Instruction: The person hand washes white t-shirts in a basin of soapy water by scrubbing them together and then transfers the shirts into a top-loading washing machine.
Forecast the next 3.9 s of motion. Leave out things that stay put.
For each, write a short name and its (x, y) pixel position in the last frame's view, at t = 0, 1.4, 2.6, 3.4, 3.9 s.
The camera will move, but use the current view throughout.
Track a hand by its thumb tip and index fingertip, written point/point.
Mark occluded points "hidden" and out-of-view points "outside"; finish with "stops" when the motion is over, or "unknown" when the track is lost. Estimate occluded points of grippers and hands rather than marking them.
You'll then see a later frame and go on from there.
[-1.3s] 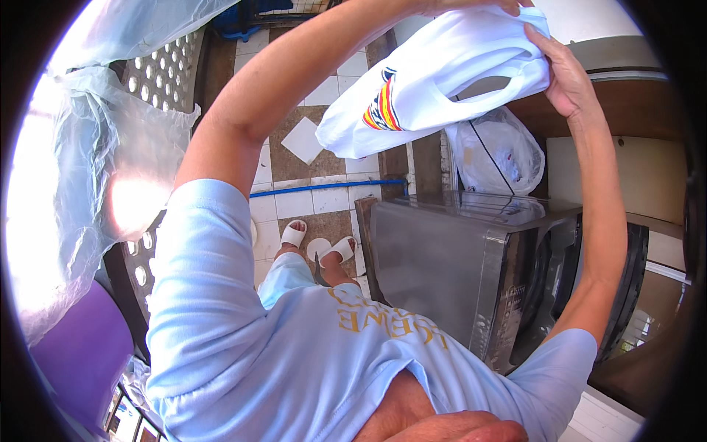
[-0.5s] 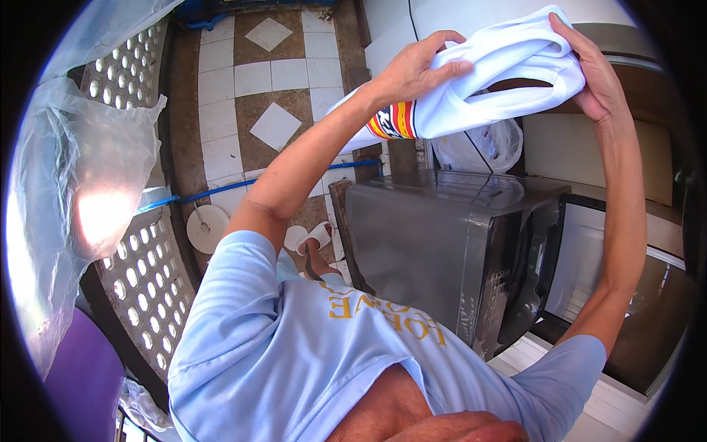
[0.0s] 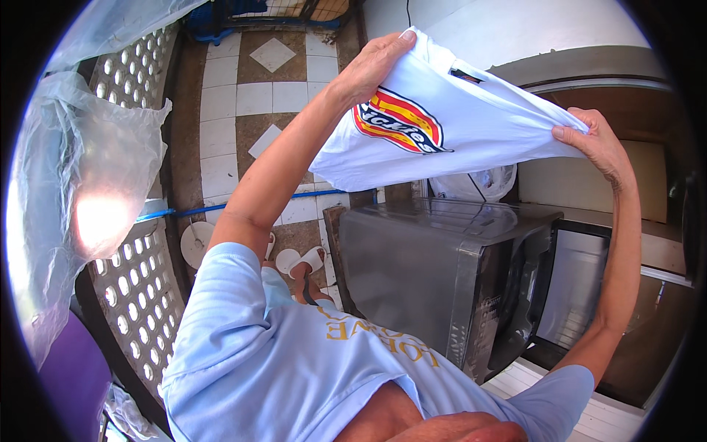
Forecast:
white sleeveless shirt with colorful logo: (436, 122) (460, 120) (458, 153) (467, 215) (372, 213)
left hand: (412, 36)/(421, 47) (391, 120)/(395, 95) (400, 109)/(396, 97) (470, 132)/(469, 133) (568, 261)/(576, 239)
right hand: (556, 134)/(559, 138) (556, 98)/(543, 98) (576, 145)/(555, 136) (624, 230)/(609, 205) (476, 232)/(485, 183)

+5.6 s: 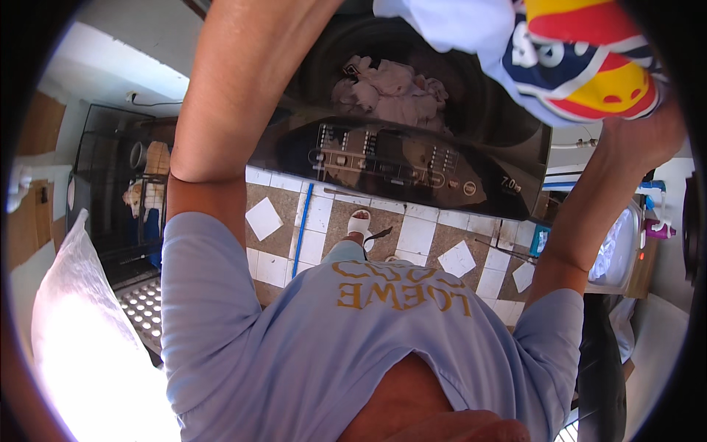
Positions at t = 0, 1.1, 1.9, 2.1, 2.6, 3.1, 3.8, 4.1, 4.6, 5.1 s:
white sleeveless shirt with colorful logo: (541, 53) (415, 112) stops
white shirt with colorful logo: hidden (405, 64) (365, 80) (368, 91) (449, 89) (432, 32) (434, 30) (363, 74) (366, 83) (433, 49)
left hand: outside (336, 94)/(342, 90) (305, 105)/(302, 100) (291, 97)/(291, 91) (350, 81)/(343, 67) (419, 43)/(399, 21) outside (410, 116)/(416, 109) (390, 121)/(398, 118) (398, 116)/(391, 94)

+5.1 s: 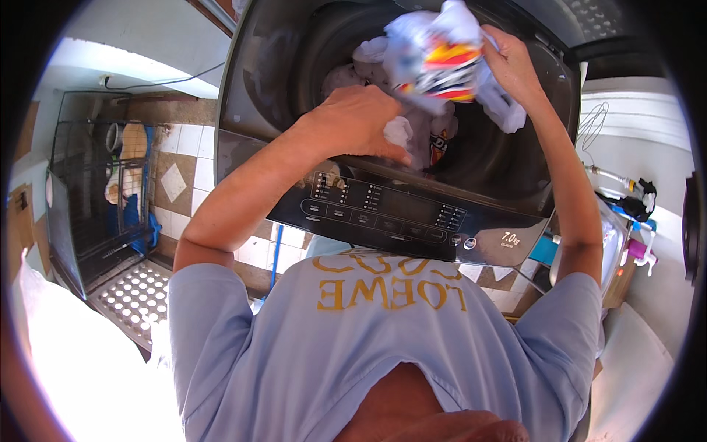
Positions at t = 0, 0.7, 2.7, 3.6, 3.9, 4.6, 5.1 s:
white sleeveless shirt with colorful logo: (420, 130) (371, 79) (407, 57) hidden hidden hidden hidden
white shirt with colorful logo: (444, 61) (424, 114) (414, 74) (414, 74) (414, 74) hidden hidden
crumpled white garment: hidden (327, 87) hidden (347, 99) (344, 90) (376, 67) (386, 80)
left hand: (395, 148)/(389, 117) (410, 149)/(410, 143) (425, 115)/(409, 82) unknown
right hand: (513, 14)/(503, 13) (397, 77)/(416, 79) unknown

